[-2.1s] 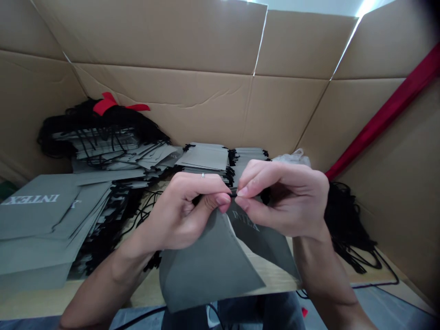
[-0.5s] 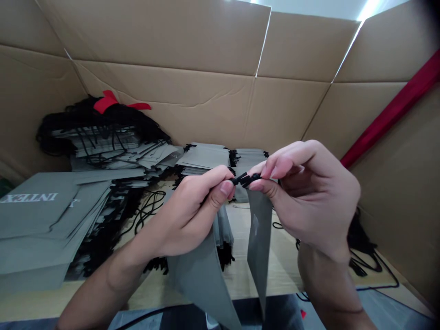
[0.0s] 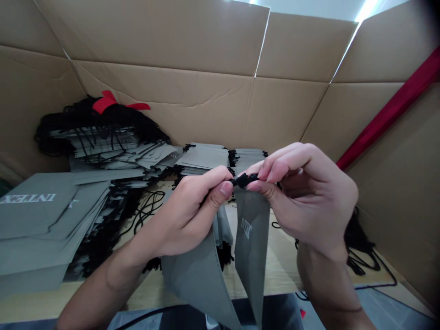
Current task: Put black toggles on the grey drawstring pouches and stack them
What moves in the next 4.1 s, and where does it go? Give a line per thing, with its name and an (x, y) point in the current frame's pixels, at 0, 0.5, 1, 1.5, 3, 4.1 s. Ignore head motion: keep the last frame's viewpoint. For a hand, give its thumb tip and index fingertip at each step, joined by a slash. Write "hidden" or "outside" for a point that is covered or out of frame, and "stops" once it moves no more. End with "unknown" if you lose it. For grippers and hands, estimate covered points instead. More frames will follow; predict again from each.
grey INTEX drawstring pouch: (199, 270) (230, 253) (216, 218) (214, 212) (215, 207) (208, 225)
grey INTEX drawstring pouch: (252, 243) (274, 253) (275, 218) (272, 216) (266, 213) (264, 228)
left hand: (232, 185)/(224, 206) (241, 185)/(235, 203) (215, 189)/(201, 198) (218, 183)/(197, 191) (219, 175)/(204, 188) (238, 176)/(237, 171)
right hand: (249, 180)/(273, 190) (242, 185)/(239, 176) (255, 167)/(254, 163) (251, 171)/(246, 161) (241, 167)/(242, 161) (235, 172)/(236, 169)

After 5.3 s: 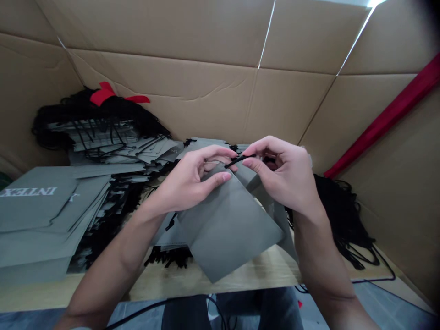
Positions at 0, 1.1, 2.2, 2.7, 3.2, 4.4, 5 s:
grey INTEX drawstring pouch: (227, 225) (218, 196) (193, 213) (193, 213) (193, 213) hidden hidden
grey INTEX drawstring pouch: (280, 220) (274, 222) (261, 228) (262, 230) (276, 208) (300, 248) (299, 252)
grey INTEX drawstring pouch: hidden hidden hidden hidden hidden (232, 198) (242, 209)
left hand: (232, 176)/(239, 157) (185, 189)/(185, 180) (171, 196)/(166, 189) (176, 197)/(171, 191) (174, 155)/(179, 186) (228, 172)/(235, 168) (248, 186)/(250, 170)
right hand: (241, 158)/(243, 158) (225, 169)/(233, 175) (226, 209)/(228, 202) (223, 217)/(225, 210) (257, 176)/(262, 172) (260, 166)/(285, 178) (246, 175)/(255, 178)

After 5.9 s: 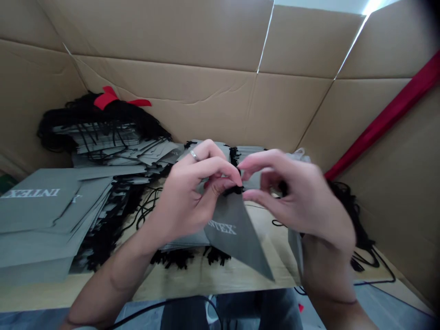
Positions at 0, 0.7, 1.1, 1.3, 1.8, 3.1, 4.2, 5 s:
grey INTEX drawstring pouch: (296, 249) (280, 228) (292, 245) (286, 241) (285, 239) (296, 247) (290, 247) (293, 244)
grey INTEX drawstring pouch: (234, 231) (204, 258) (236, 205) (231, 187) (231, 208) (219, 258) (217, 256) (223, 225)
left hand: (229, 174)/(239, 185) (246, 187)/(246, 173) (227, 186)/(228, 168) (220, 185)/(228, 165) (236, 175)/(242, 170) (238, 187)/(247, 195) (237, 187)/(246, 190) (234, 188)/(240, 191)
right hand: (243, 188)/(240, 178) (242, 186)/(243, 188) (247, 181)/(250, 188) (249, 175)/(252, 180) (244, 179)/(246, 185) (249, 185)/(252, 194) (248, 188)/(252, 190) (250, 188)/(249, 192)

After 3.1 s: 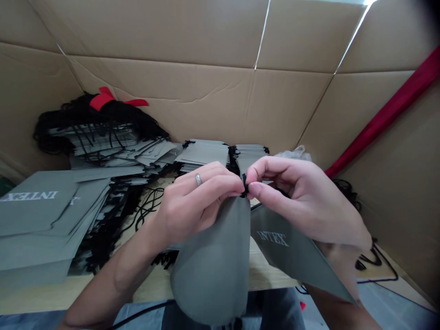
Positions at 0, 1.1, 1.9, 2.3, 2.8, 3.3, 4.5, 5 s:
grey INTEX drawstring pouch: (292, 249) (287, 250) (289, 247) (280, 246) (284, 255) (280, 242) (279, 236) (272, 233)
grey INTEX drawstring pouch: (213, 261) (210, 259) (217, 228) (214, 266) (226, 227) (220, 234) (216, 251) (204, 251)
left hand: (233, 188)/(243, 195) (232, 188)/(240, 191) (229, 189)/(235, 192) (226, 200)/(232, 199) (233, 200)/(234, 206) (222, 197)/(226, 196) (241, 197)/(242, 197) (235, 200)/(233, 208)
right hand: (244, 185)/(247, 194) (244, 188)/(248, 190) (246, 188)/(244, 192) (243, 199)/(242, 199) (245, 193)/(243, 195) (245, 189)/(243, 195) (246, 179)/(245, 178) (239, 186)/(240, 186)

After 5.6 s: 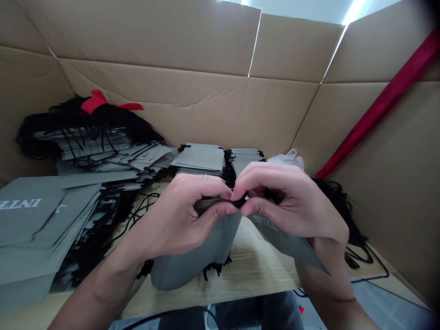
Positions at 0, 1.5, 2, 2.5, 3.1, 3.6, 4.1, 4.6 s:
grey INTEX drawstring pouch: (282, 240) (275, 246) (277, 236) (287, 244) (278, 250) (281, 233) (289, 242) (271, 252)
grey INTEX drawstring pouch: (199, 255) (192, 261) (226, 265) (206, 279) (191, 290) (208, 281) (222, 275) (226, 282)
left hand: (233, 201)/(234, 211) (229, 216)/(225, 225) (241, 206)/(221, 223) unknown
right hand: (233, 214)/(235, 202) (226, 219)/(234, 211) (244, 182)/(246, 194) (235, 204)/(239, 206) (234, 206)/(242, 211) (241, 195)/(244, 180) (236, 194)/(245, 179) (237, 180)/(253, 194)

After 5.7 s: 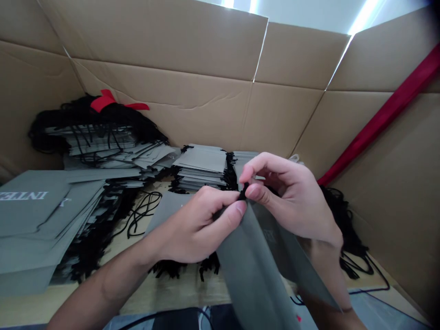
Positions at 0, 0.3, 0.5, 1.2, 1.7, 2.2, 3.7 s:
grey INTEX drawstring pouch: (292, 255) (281, 251) (277, 250) (280, 243) (290, 252) (285, 249) (293, 258)
grey INTEX drawstring pouch: (251, 270) (229, 286) (226, 288) (234, 287) (241, 289) (255, 269) (254, 269)
left hand: (246, 204)/(218, 224) (245, 217)/(219, 235) (244, 219)/(216, 237) (242, 223)/(216, 238) (242, 218)/(217, 237) (248, 212)/(229, 232) (250, 214)/(240, 233)
right hand: (236, 191)/(246, 187) (233, 193)/(249, 198) (236, 194)/(246, 196) (235, 212)/(245, 211) (244, 206)/(239, 197) (235, 196)/(252, 201) (241, 191)/(245, 204)

